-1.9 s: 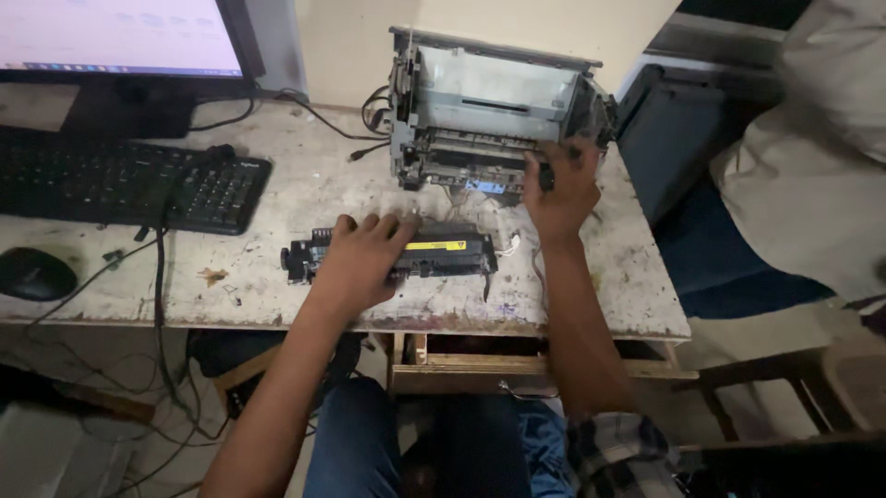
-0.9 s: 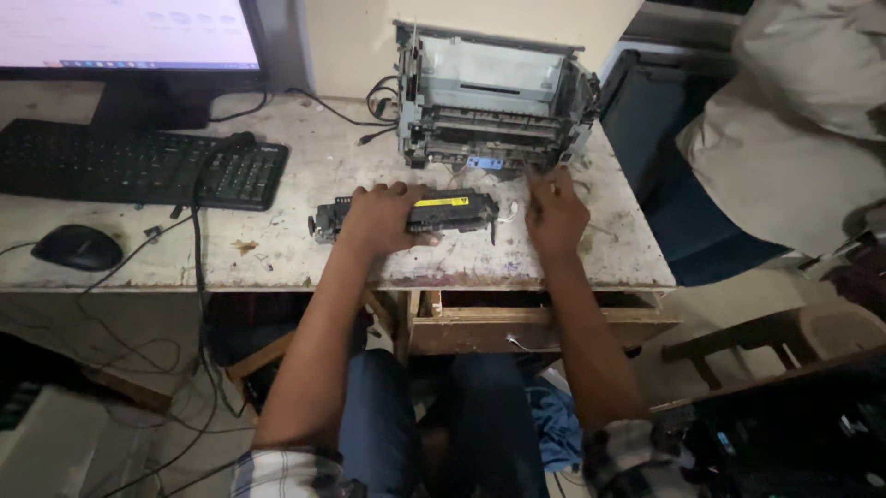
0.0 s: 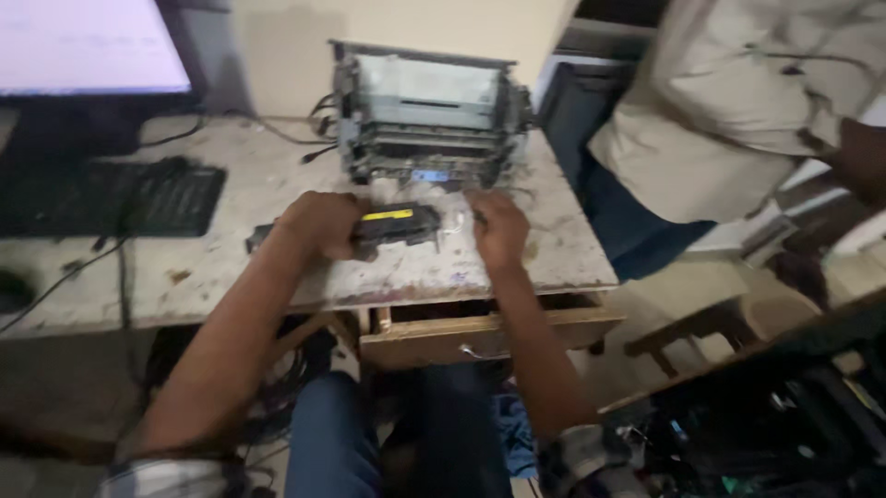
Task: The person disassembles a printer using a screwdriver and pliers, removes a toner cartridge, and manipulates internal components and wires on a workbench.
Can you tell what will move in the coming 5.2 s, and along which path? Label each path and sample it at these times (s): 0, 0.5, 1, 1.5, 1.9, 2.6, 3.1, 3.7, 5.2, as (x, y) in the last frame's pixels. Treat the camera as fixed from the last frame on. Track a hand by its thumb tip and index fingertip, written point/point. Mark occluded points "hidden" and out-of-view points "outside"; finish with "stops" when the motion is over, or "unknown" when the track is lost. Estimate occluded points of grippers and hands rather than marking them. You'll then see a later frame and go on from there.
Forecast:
printer fuser roller assembly: (349, 230) (360, 240) (351, 242) (342, 182) (330, 232) (359, 244) stops
black cover with yellow label: (367, 219) (373, 244) (376, 241) (333, 186) (324, 241) (355, 245) (358, 240) (328, 228) (336, 213)
green-handled screwdriver: (479, 217) (483, 215) (472, 215) (478, 213) (478, 222) (451, 234) (450, 240) (479, 215) (461, 160)
left hand: (369, 262)/(364, 221) (374, 204)/(364, 178) (382, 257)/(364, 230) (349, 169)/(339, 168) (309, 223)/(312, 213) (324, 247)/(347, 246) (324, 259)/(349, 259) (426, 247)/(404, 207) (423, 250)/(401, 220)
right hand: (481, 206)/(466, 190) (481, 200)/(471, 182) (474, 209)/(461, 193) (476, 200)/(467, 191) (446, 220)/(462, 194) (420, 265)/(433, 205) (418, 266)/(434, 209) (466, 215)/(472, 193) (472, 146)/(472, 117)

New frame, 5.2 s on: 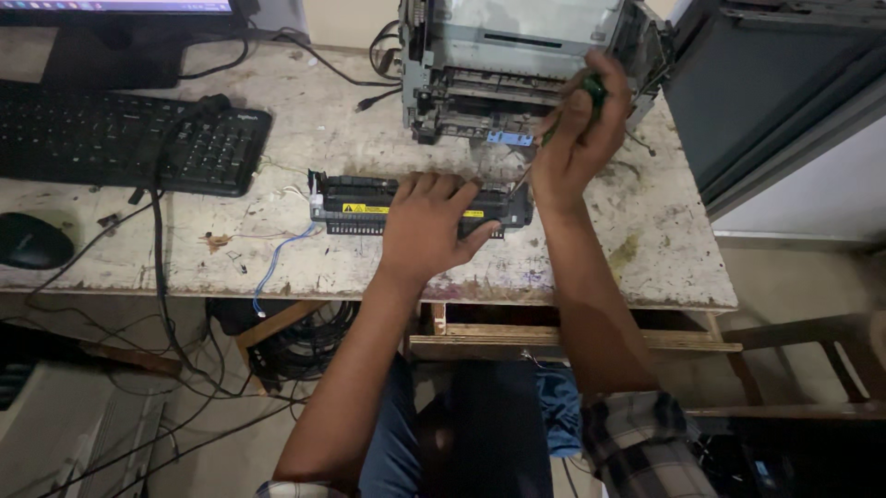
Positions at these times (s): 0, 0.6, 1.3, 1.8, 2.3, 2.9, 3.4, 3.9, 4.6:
green-handled screwdriver: (565, 122) (561, 129) (565, 122) (553, 127) (535, 127) (536, 120) (512, 108) (527, 111) (538, 111)
left hand: (496, 227)/(474, 187) (496, 227)/(477, 183) (497, 226)/(478, 182) (496, 224)/(478, 182) (488, 212)/(473, 181) (479, 188)/(483, 167) (498, 168)/(500, 150) (501, 163)/(502, 151) (491, 191)/(496, 176)
right hand: (584, 104)/(591, 61) (589, 103)/(595, 62) (565, 82)/(578, 57) (594, 67)/(574, 61) (569, 80)/(560, 59) (561, 79)/(565, 53) (492, 106)/(564, 41) (494, 106)/(557, 42) (550, 105)/(524, 77)

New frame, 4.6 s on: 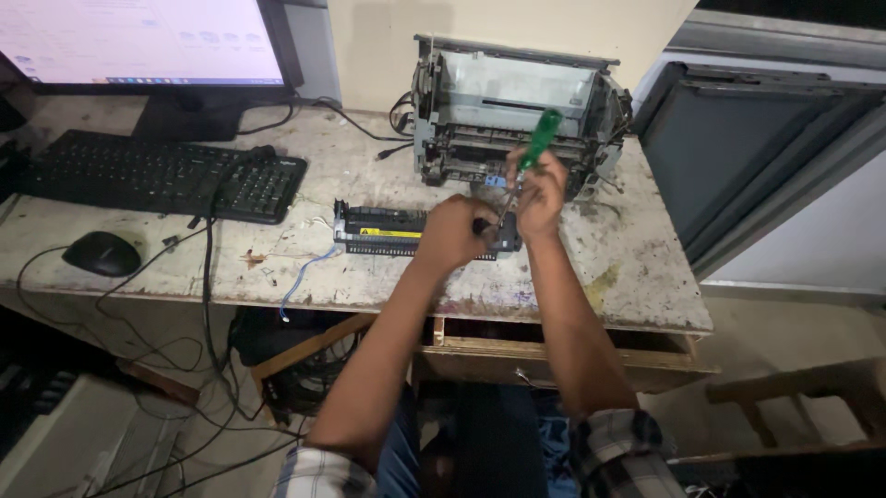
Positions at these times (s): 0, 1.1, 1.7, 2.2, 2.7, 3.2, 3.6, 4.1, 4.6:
printer fuser roller assembly: (422, 231) (422, 231) (441, 236) (442, 241) (442, 240) (439, 239) (435, 239) (432, 237) (427, 232)
green-handled screwdriver: (525, 166) (477, 154) (403, 122) (370, 142) (355, 157) (354, 172) (340, 170) (365, 162) (338, 158)
left hand: (491, 235)/(495, 222) (324, 224)/(307, 182) (367, 241)/(369, 202) (364, 244)/(368, 206) (365, 245)/(366, 205) (364, 244)/(365, 204) (354, 244)/(355, 205) (344, 234)/(351, 200) (348, 192)/(352, 176)
right hand: (535, 162)/(513, 140) (509, 170)/(510, 145) (397, 110)/(423, 65) (367, 119)/(383, 82) (353, 119)/(361, 93) (367, 133)/(359, 115) (351, 116)/(339, 109) (374, 104)/(376, 94) (331, 128)/(329, 79)

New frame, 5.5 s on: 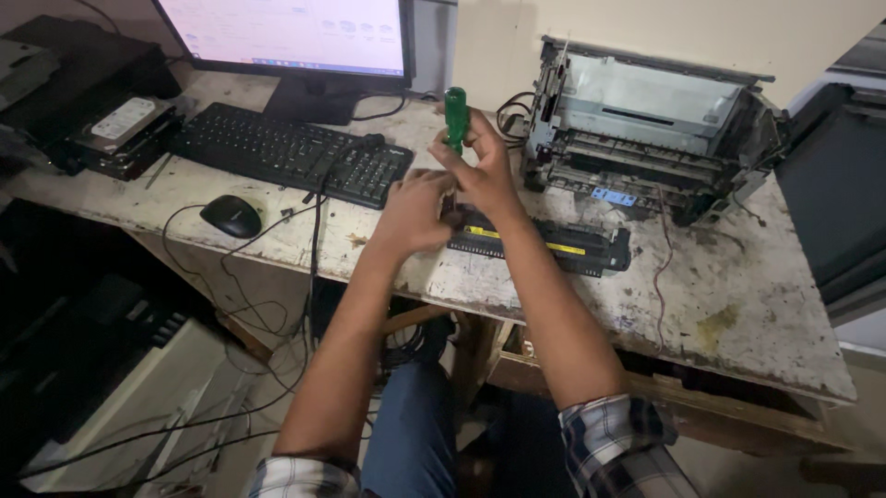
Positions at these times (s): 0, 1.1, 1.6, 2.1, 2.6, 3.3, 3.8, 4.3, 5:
black cover with yellow label: (545, 246) (545, 246) (545, 246) (545, 246) (533, 240) (569, 237) (656, 143) stops
green-handled screwdriver: (455, 144) (659, 189) (666, 230) (651, 238) (658, 235) (716, 229) (755, 249) (763, 234) (658, 245)
left hand: (451, 222)/(457, 187) (455, 209)/(458, 203) (389, 213)/(377, 191) (377, 200)/(371, 187) (456, 220)/(452, 181) (441, 214)/(448, 198) (447, 204)/(452, 199) (443, 203)/(452, 194) (437, 224)/(445, 194)
right hand: (427, 145)/(436, 99) (651, 195)/(662, 170) (636, 213)/(643, 198) (599, 225)/(619, 210) (610, 233)/(626, 218) (675, 210)/(689, 214) (763, 197)/(767, 219) (747, 200)/(757, 202) (662, 220)/(678, 219)

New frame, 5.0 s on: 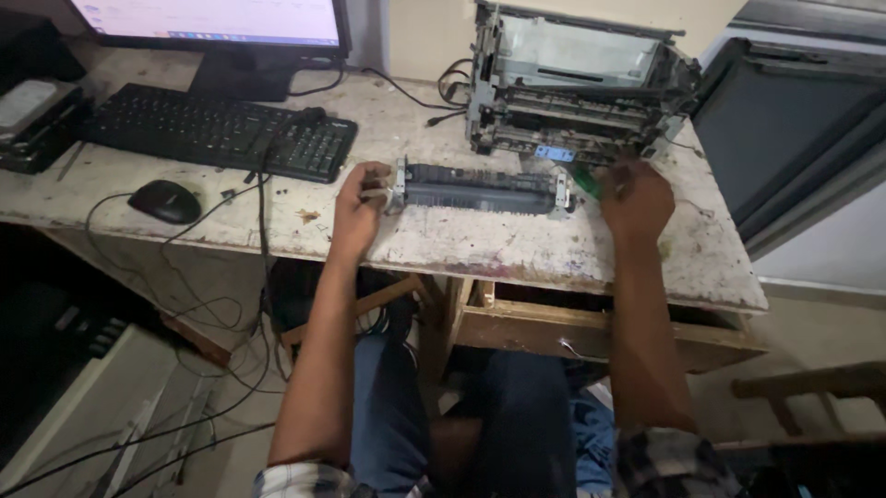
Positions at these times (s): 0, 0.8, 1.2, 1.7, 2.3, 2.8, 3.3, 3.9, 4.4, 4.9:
printer fuser roller assembly: (480, 190) (480, 200) (481, 201) (480, 200) (482, 196) (482, 192) (481, 190) (474, 184) (487, 168) (504, 167)
green-handled screwdriver: (595, 191) (623, 206) stops
red-handled pliers: hidden hidden hidden hidden (628, 287) (703, 141) (636, 176) (626, 180) (564, 184) (552, 193)
wooden drawer: (601, 332) (619, 393) stops
left hand: (386, 194)/(391, 163) (387, 195)/(387, 185) (386, 195)/(387, 187) (387, 193)/(387, 186) (392, 186)/(393, 180) (390, 175)/(393, 168) (456, 222)/(451, 204) (557, 209)/(559, 147) (485, 194)/(497, 123) (510, 196)/(510, 122)
right hand: (598, 172)/(611, 170) (613, 350)/(608, 344) (640, 371)/(639, 365) (628, 376)/(620, 355) (723, 287)/(711, 274) (702, 166)/(678, 175) (614, 175)/(615, 184) (611, 174)/(623, 173) (560, 195)/(580, 181) (539, 208)/(554, 192)

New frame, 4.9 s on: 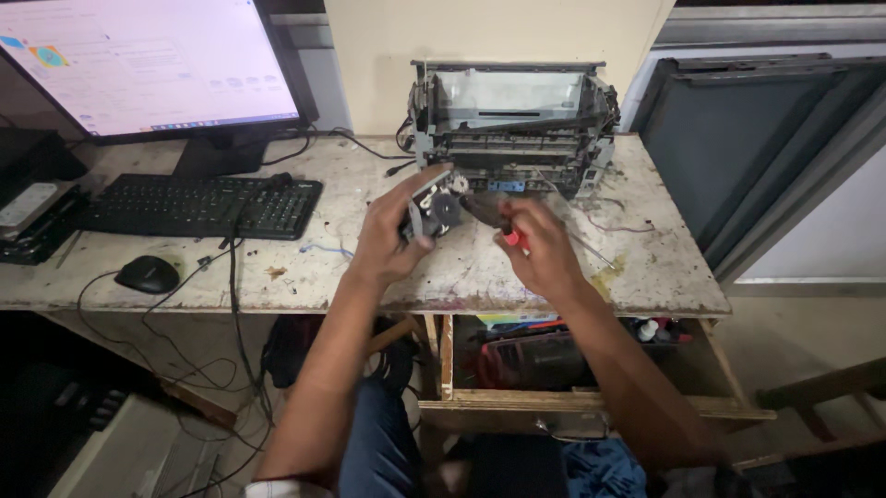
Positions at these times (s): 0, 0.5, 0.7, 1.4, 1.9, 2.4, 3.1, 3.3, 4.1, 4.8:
printer fuser roller assembly: (433, 209) (394, 223) (390, 228) (380, 229) (382, 230) (377, 223) (370, 238) (384, 242) (419, 250) (420, 255)
red-handled pliers: (503, 224) (471, 254) (468, 254) (463, 257) (462, 259) (450, 260) (489, 235) (509, 235) (582, 256) (582, 256)
left hand: (436, 235)/(440, 168) (397, 255)/(403, 182) (391, 256)/(400, 186) (386, 255)/(390, 188) (388, 254)/(388, 190) (386, 247)/(384, 185) (438, 259)/(418, 188) (456, 267)/(447, 195) (498, 286)/(481, 216) (477, 248)/(466, 234)
right hand: (493, 239)/(504, 223) (463, 275)/(456, 253) (461, 277)/(456, 258) (457, 277)/(466, 270) (457, 278)/(466, 270) (445, 277)/(458, 284) (492, 250)/(499, 237) (515, 250)/(517, 232) (498, 240)/(501, 222) (491, 238)/(496, 228)

